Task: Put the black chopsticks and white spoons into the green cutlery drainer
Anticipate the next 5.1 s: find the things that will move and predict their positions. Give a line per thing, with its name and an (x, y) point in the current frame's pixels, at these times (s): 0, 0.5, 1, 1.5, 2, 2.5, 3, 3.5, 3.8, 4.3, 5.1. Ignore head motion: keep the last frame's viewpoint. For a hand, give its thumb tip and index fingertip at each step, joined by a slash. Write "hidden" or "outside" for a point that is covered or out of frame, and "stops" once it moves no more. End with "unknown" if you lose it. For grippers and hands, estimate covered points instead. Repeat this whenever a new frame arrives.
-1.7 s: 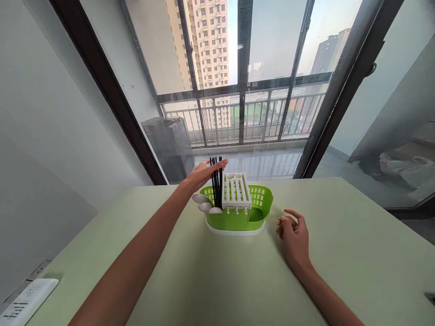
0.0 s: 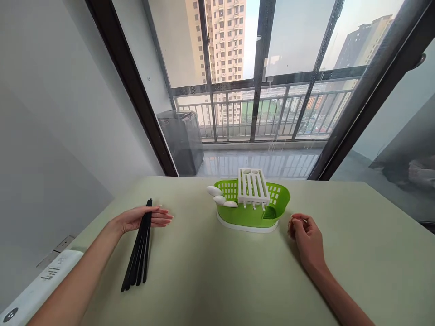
bundle of black chopsticks: (140, 249) (133, 280) (131, 286) (135, 277) stops
bunch of white spoons: (221, 199) (221, 199) (221, 199) (221, 199) (226, 200) (227, 197) (224, 193) (226, 180) (211, 167) (184, 245) (166, 269)
left hand: (164, 206)/(169, 213) (167, 219)/(168, 213) (168, 226)/(165, 209) (221, 220)/(202, 175) (240, 212)/(233, 197) (240, 205)/(233, 203) (234, 197)/(224, 196) (234, 169)/(222, 172) (212, 142)/(205, 154) (199, 209)/(187, 224) (189, 239)/(168, 248)

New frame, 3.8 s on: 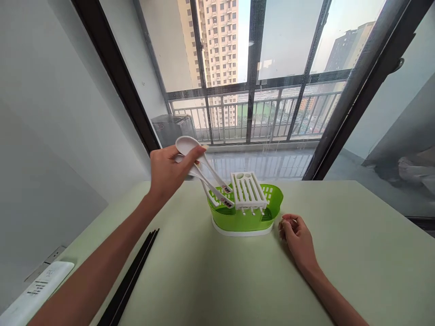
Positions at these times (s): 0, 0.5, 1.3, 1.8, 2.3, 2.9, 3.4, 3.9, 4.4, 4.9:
bunch of white spoons: (203, 172) (179, 252) (161, 277) (164, 283) (165, 280) (163, 272) stops
green cutlery drainer: (245, 206) (245, 206) (245, 206) (245, 206) (245, 206) (245, 206) (208, 201) (172, 200) stops
left hand: (204, 147)/(198, 159) (194, 214)/(183, 230) (185, 245)/(164, 255) (186, 240)/(171, 254) (185, 234)/(176, 241) (284, 233)/(275, 199) (211, 208)/(217, 197) (170, 201)/(172, 192) (211, 231)/(216, 219) (247, 286)/(241, 291)
right hand: (281, 220)/(283, 219) (282, 221)/(285, 219) (285, 222)/(288, 220) (285, 222)/(288, 220) (283, 221)/(286, 219) (283, 221)/(285, 219) (282, 221)/(284, 220) (281, 222)/(283, 220) (279, 223)/(275, 221) (280, 227)/(277, 231)

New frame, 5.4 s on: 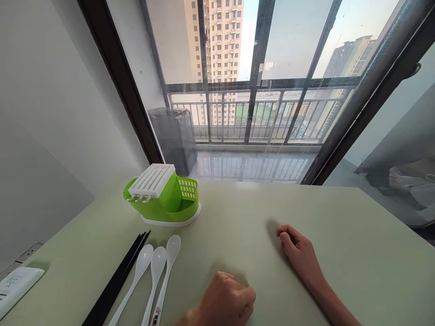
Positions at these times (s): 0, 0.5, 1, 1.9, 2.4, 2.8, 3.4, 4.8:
bundle of black chopsticks: (118, 279) (118, 279) (118, 279) (118, 279) (118, 279) (118, 279) (106, 300) hidden
left hand: (241, 303)/(239, 313) (242, 301)/(240, 313) (241, 301)/(239, 310) (242, 301)/(238, 309) (241, 301)/(238, 308) (237, 315)/outside (116, 291)/(97, 287) unknown

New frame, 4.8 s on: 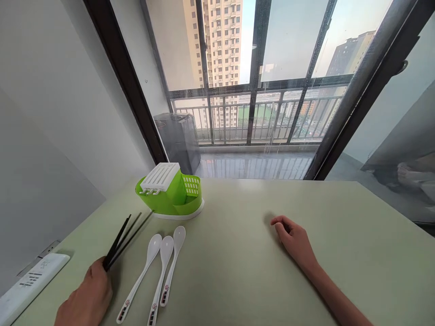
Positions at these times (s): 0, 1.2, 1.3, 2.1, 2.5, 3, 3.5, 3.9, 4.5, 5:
bundle of black chopsticks: hidden (236, 270) (235, 271) (232, 279) stops
bunch of white spoons: (161, 271) (161, 271) (161, 271) (164, 260) (161, 261) (196, 256) (270, 277) (275, 280) (281, 291) (281, 291)
right hand: (277, 225)/(272, 228) (272, 225)/(267, 228) (272, 225)/(267, 228) (273, 225)/(267, 228) (274, 225)/(268, 228) (273, 225)/(268, 228) (275, 223)/(269, 225) (275, 222)/(269, 224) (277, 221)/(273, 222) (281, 219)/(277, 220)

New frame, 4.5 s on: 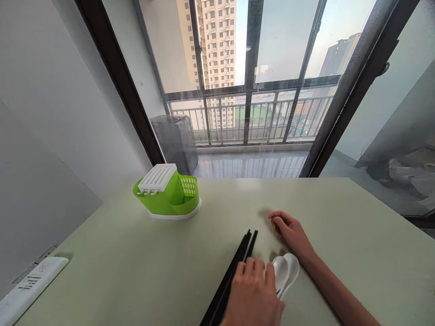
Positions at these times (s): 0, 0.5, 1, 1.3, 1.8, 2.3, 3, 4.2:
green cutlery drainer: (167, 194) (169, 193) (206, 191) (246, 191) (264, 195) stops
left hand: (278, 299)/(269, 266) (168, 185)/(153, 175) (209, 186)/(203, 175) (261, 191)/(246, 174) (249, 197)/(244, 186) (196, 221)/(184, 229) (198, 224)/(187, 233) (199, 224)/(188, 233)
right hand: (272, 218)/(268, 220) (276, 216)/(273, 218) (277, 215)/(274, 216) (282, 212)/(280, 213) (299, 211)/(304, 212) (304, 219)/(313, 223) stops

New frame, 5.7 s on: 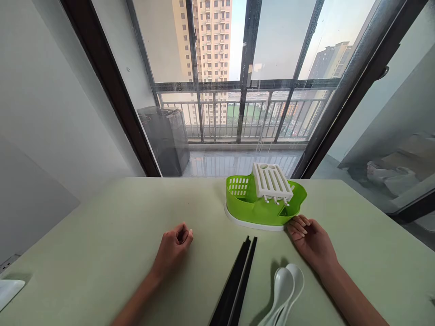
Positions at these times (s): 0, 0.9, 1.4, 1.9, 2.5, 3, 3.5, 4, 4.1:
pair of black chopsticks: (245, 282) (245, 282) (245, 282) (245, 282) (245, 282) (244, 293) (250, 291) stops
left hand: (193, 231)/(181, 242) (193, 231)/(182, 242) (193, 231)/(181, 242) (195, 232)/(185, 243) (197, 233)/(188, 243) stops
right hand: (302, 222)/(311, 225) (301, 223)/(310, 225) (302, 222)/(311, 225) (297, 234)/(301, 233) (257, 291)/(262, 303) (256, 290)/(262, 301) (252, 292)/(261, 298) (253, 285)/(260, 291) (252, 282)/(260, 289)

